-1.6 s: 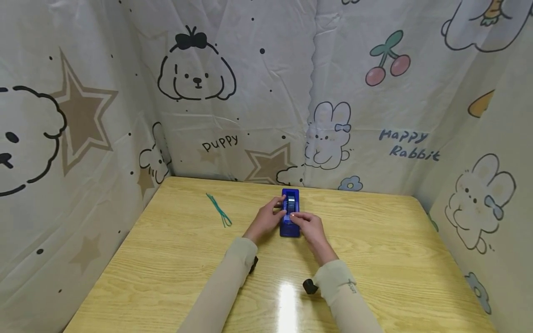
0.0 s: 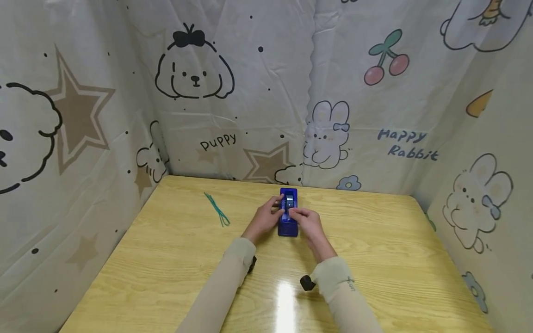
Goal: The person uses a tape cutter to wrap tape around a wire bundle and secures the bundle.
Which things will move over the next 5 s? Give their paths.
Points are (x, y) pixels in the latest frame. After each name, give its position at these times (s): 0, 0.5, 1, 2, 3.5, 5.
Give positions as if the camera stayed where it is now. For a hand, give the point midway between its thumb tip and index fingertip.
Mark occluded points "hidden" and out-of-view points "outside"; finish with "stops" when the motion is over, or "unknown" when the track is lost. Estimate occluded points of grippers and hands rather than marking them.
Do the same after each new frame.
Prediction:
clear tape strip: hidden hidden (287, 213) (289, 220) (289, 231) (290, 238)
right hand: (289, 208) (290, 211) (290, 214) (288, 226) (288, 245) (291, 257)

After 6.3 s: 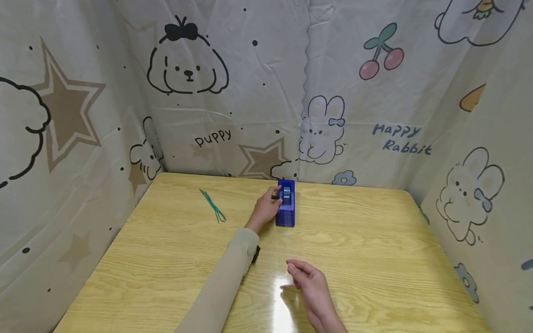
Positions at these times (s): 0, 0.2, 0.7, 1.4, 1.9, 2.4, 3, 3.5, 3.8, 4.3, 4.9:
left hand: (281, 191) (281, 191) (281, 191) (281, 191) (280, 191) (281, 191) (281, 191) (272, 190) (257, 186) (218, 188) (207, 197)
right hand: (287, 259) (287, 261) (286, 266) (285, 273) (284, 276) stops

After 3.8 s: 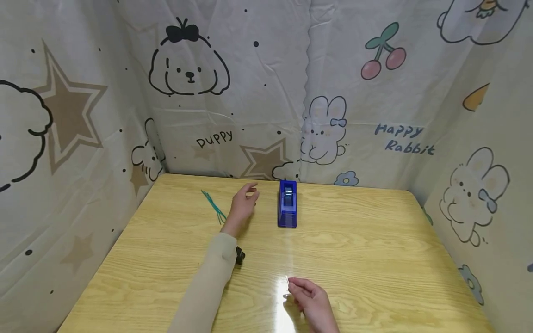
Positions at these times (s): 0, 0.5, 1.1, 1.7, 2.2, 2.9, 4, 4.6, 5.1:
green wire bundle: (215, 206) (215, 206) (215, 206) (216, 206) (216, 206) (220, 207) (224, 209) stops
left hand: (258, 187) (219, 189) (209, 198) (216, 201) (216, 203) (220, 203) (218, 208) stops

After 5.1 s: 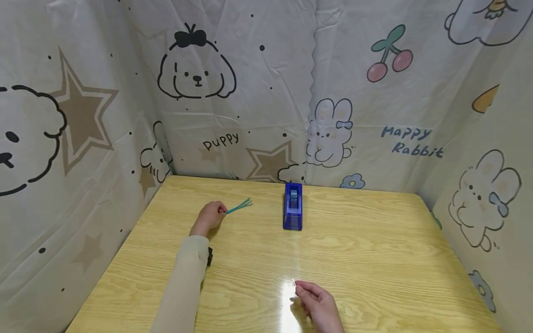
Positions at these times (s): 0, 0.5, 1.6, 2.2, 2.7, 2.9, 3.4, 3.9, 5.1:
green wire bundle: (232, 210) (232, 210) (231, 210) (230, 210) (231, 210) (230, 210) (232, 210) (234, 211) (261, 231)
left hand: (226, 212) (228, 213) (227, 213) (225, 214) (226, 213) (225, 212) (227, 212) (228, 213) (250, 232)

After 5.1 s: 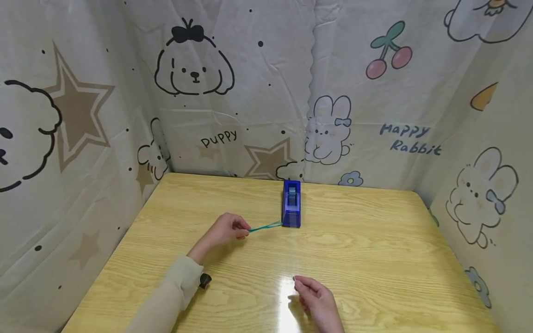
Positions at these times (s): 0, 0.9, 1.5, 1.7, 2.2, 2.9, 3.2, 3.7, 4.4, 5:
green wire bundle: (259, 228) (286, 261) (296, 272) (297, 274) (297, 275) (299, 281) stops
left hand: (249, 229) (273, 257) (281, 269) (282, 270) (282, 272) (283, 277) stops

